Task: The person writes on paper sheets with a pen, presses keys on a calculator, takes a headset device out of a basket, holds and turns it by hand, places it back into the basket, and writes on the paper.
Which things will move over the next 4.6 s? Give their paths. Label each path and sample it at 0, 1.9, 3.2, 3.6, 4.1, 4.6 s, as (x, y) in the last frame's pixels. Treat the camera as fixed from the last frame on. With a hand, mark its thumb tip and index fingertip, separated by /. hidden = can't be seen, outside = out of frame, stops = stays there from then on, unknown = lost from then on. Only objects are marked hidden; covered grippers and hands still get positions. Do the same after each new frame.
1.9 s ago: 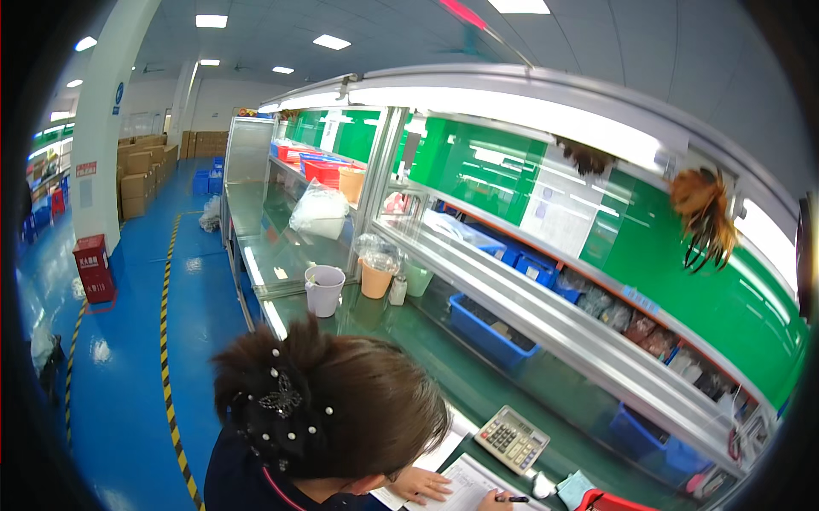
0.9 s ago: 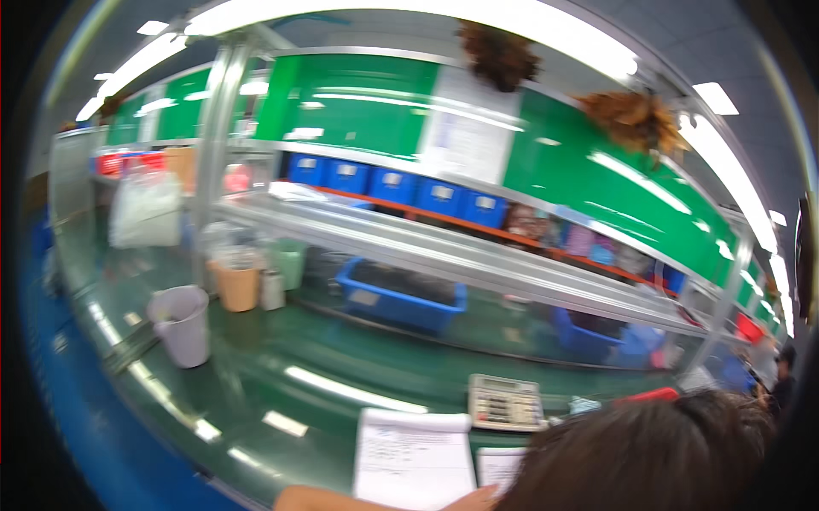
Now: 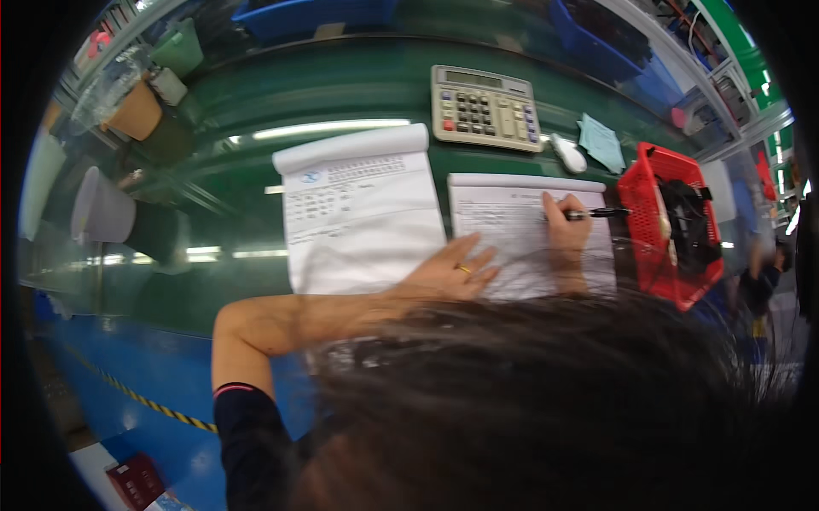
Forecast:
black pen: (592, 213) (587, 181) (577, 213) (581, 204) (573, 214) (576, 210)
left hand: (470, 295)/(496, 266) (454, 360)/(473, 332) (471, 300)/(481, 267) (473, 300)/(480, 265) (472, 307)/(482, 273) (471, 299)/(484, 266)
right hand: (545, 194)/(553, 220) (555, 284)/(546, 281) (534, 193)/(545, 217) (529, 198)/(543, 223) (538, 193)/(551, 221) (535, 192)/(545, 215)

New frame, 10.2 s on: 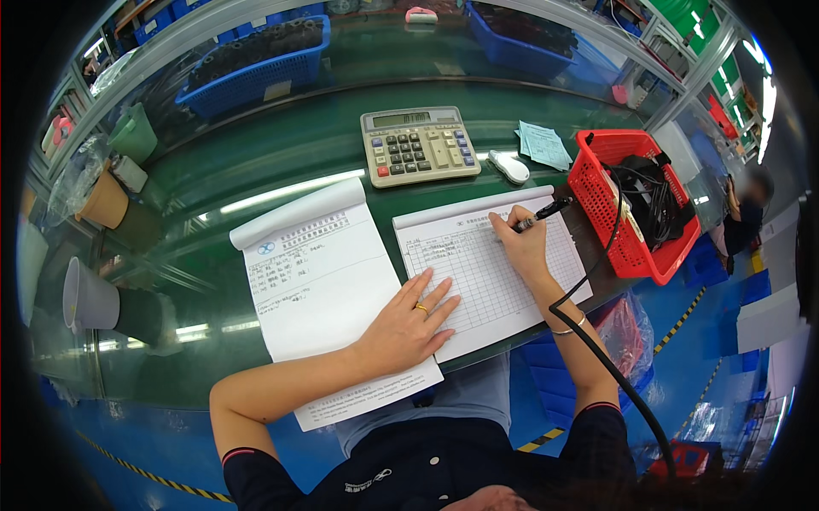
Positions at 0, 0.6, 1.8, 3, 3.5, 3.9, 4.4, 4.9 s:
black pen: (536, 217) (537, 216) hidden (548, 228) (425, 221) (443, 197) (438, 187) (471, 159)

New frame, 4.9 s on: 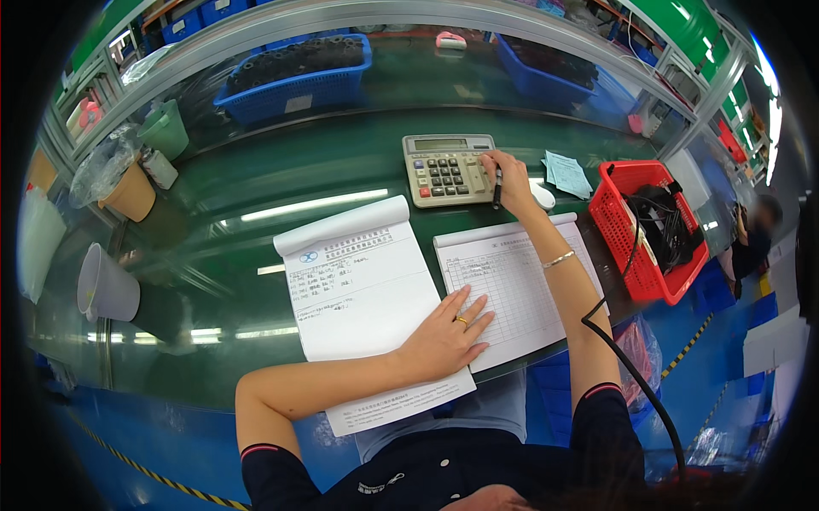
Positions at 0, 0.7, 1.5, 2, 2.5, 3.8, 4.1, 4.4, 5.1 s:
black pen: (498, 187) (511, 196) (474, 226) (466, 218) (485, 195) (518, 227) (554, 232) (552, 238) (540, 233)
right hand: (485, 163)/(483, 158) (501, 157)/(493, 161) (445, 193)/(442, 187) (444, 183)/(442, 177) (464, 167)/(462, 161) (501, 188)/(499, 183) (525, 209)/(512, 221) (513, 233)/(523, 247) (502, 236)/(518, 254)

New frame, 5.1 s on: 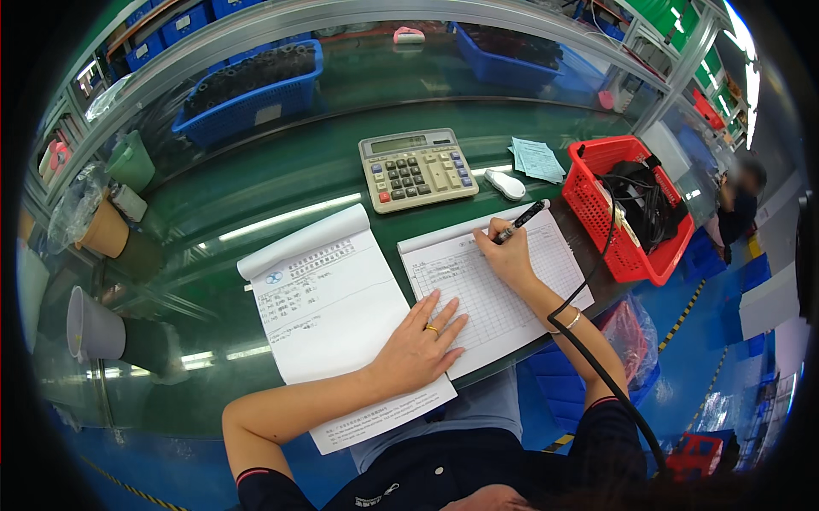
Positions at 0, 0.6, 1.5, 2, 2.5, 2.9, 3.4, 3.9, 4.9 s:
right hand: (476, 231)/(494, 248) (478, 230)/(497, 247) (484, 222)/(501, 242) (486, 220)/(503, 240) (485, 219)/(501, 239) (482, 218)/(497, 238) (475, 216)/(487, 237) (467, 220)/(477, 240) (491, 199)/(505, 218)

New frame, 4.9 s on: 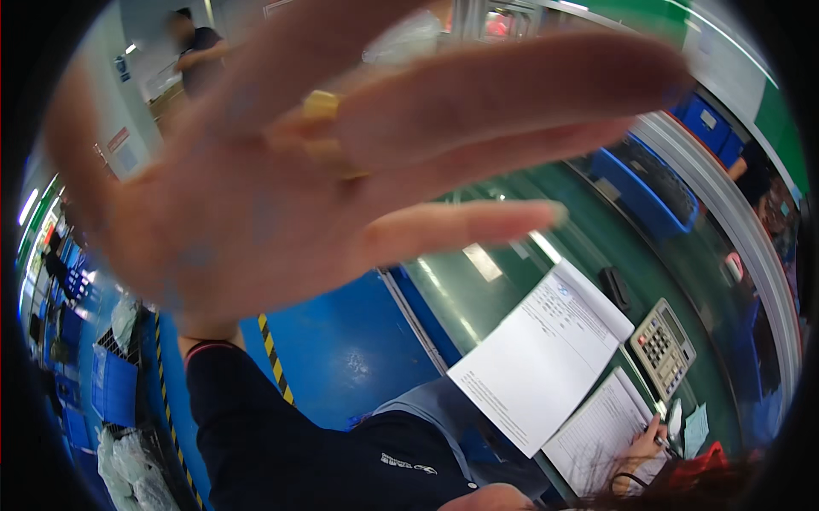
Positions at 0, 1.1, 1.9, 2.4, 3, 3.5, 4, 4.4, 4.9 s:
black pen: (659, 434) (660, 435) (658, 448) (658, 448) (658, 450) (659, 452) (644, 382) (608, 307) (605, 299)
left hand: (134, 40)/outside (169, 27)/outside (516, 479)/(557, 480) unknown
right hand: (663, 416)/(652, 435) (663, 415)/(653, 433) (647, 419)/(637, 438) (647, 419)/(637, 439) (650, 422)/(640, 443) (653, 422)/(642, 443) (657, 340)/(663, 333) (607, 295)/(625, 286) (611, 290)/(629, 286)

